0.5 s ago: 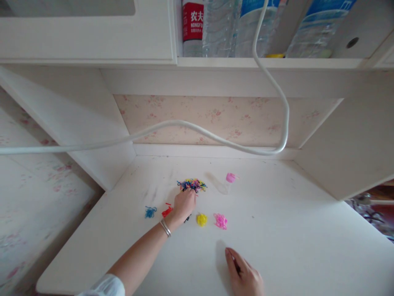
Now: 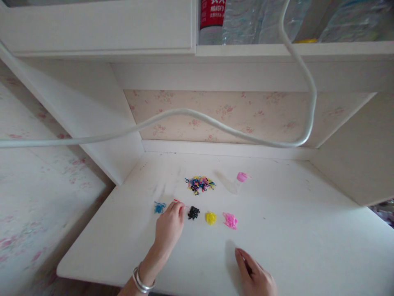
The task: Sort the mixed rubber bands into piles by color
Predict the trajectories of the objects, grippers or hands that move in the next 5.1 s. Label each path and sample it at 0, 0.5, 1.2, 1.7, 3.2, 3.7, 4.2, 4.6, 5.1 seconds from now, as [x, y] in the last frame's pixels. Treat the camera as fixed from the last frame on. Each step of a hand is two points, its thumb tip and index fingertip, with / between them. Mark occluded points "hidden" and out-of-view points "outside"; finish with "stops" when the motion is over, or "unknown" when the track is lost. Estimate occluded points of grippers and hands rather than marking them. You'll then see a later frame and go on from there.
red rubber band: hidden hidden hidden [202, 192] [176, 203] hidden hidden hidden hidden
left hand: [183, 208]/[185, 208] [174, 208]/[177, 207] [146, 232]/[148, 230] [146, 231]/[150, 228] [147, 232]/[152, 229] [152, 226]/[156, 224] [172, 200]/[178, 199] [176, 194]/[180, 195] [190, 185]/[186, 185]
right hand: [237, 255]/[235, 252] [237, 255]/[235, 251] [212, 206]/[211, 207] [201, 190]/[203, 193] [180, 202]/[181, 209] [221, 230]/[219, 231] [238, 251]/[235, 247] stops

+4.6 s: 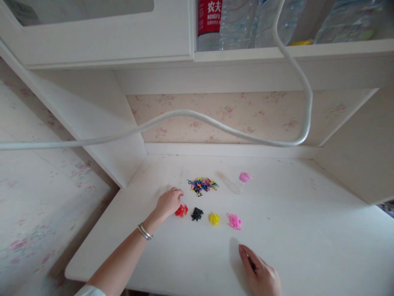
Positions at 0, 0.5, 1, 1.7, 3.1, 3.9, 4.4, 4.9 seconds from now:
yellow rubber band: hidden hidden hidden hidden hidden [206, 197] [214, 216] hidden
left hand: [179, 195]/[183, 197] [192, 187]/[189, 187] unknown
right hand: [241, 253]/[237, 249] [242, 251]/[237, 248] [242, 252]/[238, 248] [240, 253]/[237, 249] [196, 197]/[198, 197] [208, 197]/[208, 199] [218, 218]/[215, 217] [239, 252]/[236, 248]

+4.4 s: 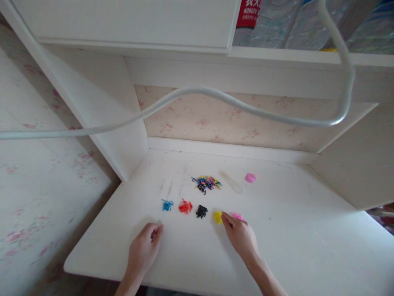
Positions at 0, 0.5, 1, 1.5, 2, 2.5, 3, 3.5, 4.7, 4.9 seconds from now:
yellow rubber band: hidden hidden hidden hidden hidden hidden hidden [220, 186] [225, 188] [226, 192]
left hand: [162, 228]/[158, 235] [190, 204]/[188, 212] [197, 187]/[196, 190] [194, 187]/[192, 190] [222, 216]/[220, 219] [219, 217]/[218, 219] [172, 227]/[171, 225] [162, 229]/[162, 226] stops
right hand: [225, 217]/[221, 215] [244, 250]/[240, 246] [244, 251]/[237, 245] [244, 251]/[238, 246] [244, 251]/[237, 246] [244, 250]/[237, 245] [241, 231]/[234, 230] [226, 189]/[222, 188] [230, 188]/[228, 193] [230, 192]/[226, 194]

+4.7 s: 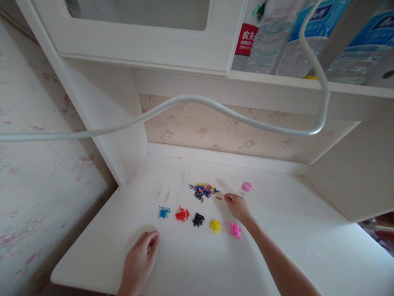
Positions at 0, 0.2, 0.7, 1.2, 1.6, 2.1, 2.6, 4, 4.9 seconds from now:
yellow rubber band: [222, 196] [223, 200] [217, 223] hidden hidden hidden hidden hidden hidden
left hand: [158, 238]/[159, 236] [158, 238]/[159, 236] [160, 238]/[160, 237] [177, 235]/[178, 234] [224, 201]/[223, 202] [221, 195]/[221, 198] [225, 194]/[223, 196] [172, 247]/[172, 243] [171, 249]/[173, 245]
right hand: [227, 196]/[224, 201] [227, 200]/[223, 202] [222, 227]/[219, 228] [251, 249]/[247, 248] [259, 253]/[253, 252] [259, 250]/[252, 249] [258, 250]/[251, 249] [223, 203]/[221, 201] [224, 199]/[223, 203]

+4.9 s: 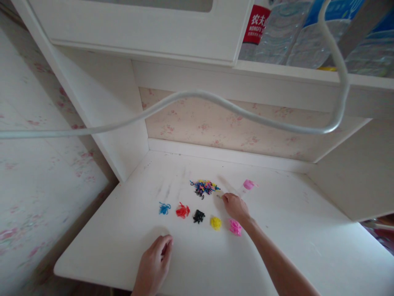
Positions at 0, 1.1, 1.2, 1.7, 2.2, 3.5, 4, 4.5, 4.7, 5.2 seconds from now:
black rubber band: [219, 197] [222, 199] [222, 199] [221, 199] [202, 214] hidden hidden hidden hidden hidden
yellow rubber band: [222, 196] [218, 221] [218, 221] hidden hidden hidden hidden hidden hidden hidden
black rubber band: hidden hidden hidden hidden hidden [205, 196] [205, 200] [202, 215] hidden hidden
left hand: [171, 245]/[173, 242] [172, 247]/[175, 244] [172, 247]/[175, 244] [172, 246]/[175, 244] [172, 247]/[175, 245] [204, 197]/[203, 200] [202, 202]/[203, 203] [200, 216]/[200, 220] [197, 218]/[199, 220] [166, 239]/[166, 236]
right hand: [225, 196]/[224, 200] [222, 224]/[218, 227] [222, 222]/[220, 226] [224, 201]/[223, 202] [205, 213]/[203, 218] [241, 256]/[235, 253] [241, 258]/[235, 255] [239, 258]/[234, 255] [241, 256]/[235, 254] [213, 204]/[211, 202]

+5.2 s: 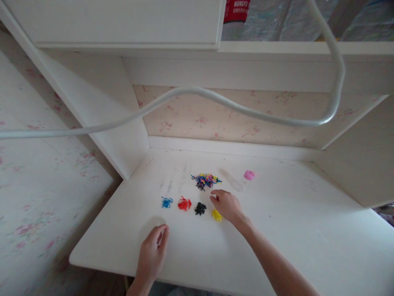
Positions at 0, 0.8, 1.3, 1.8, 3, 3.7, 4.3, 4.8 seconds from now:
black rubber band: hidden [206, 193] [200, 209] hidden hidden hidden hidden hidden
black rubber band: hidden hidden hidden hidden [200, 188] [201, 207] hidden hidden
left hand: [168, 230]/[169, 228] [170, 231]/[171, 229] [170, 233]/[173, 231] [182, 218]/[185, 218] [199, 189]/[199, 191] [199, 210]/[200, 209] [172, 228]/[170, 230] [162, 229]/[163, 232]
right hand: [213, 196]/[211, 194] [210, 194]/[209, 199] [203, 210]/[203, 213] [234, 234]/[229, 233] [245, 241]/[239, 239] [244, 241]/[238, 239] [235, 223]/[230, 223] [200, 190]/[202, 191]

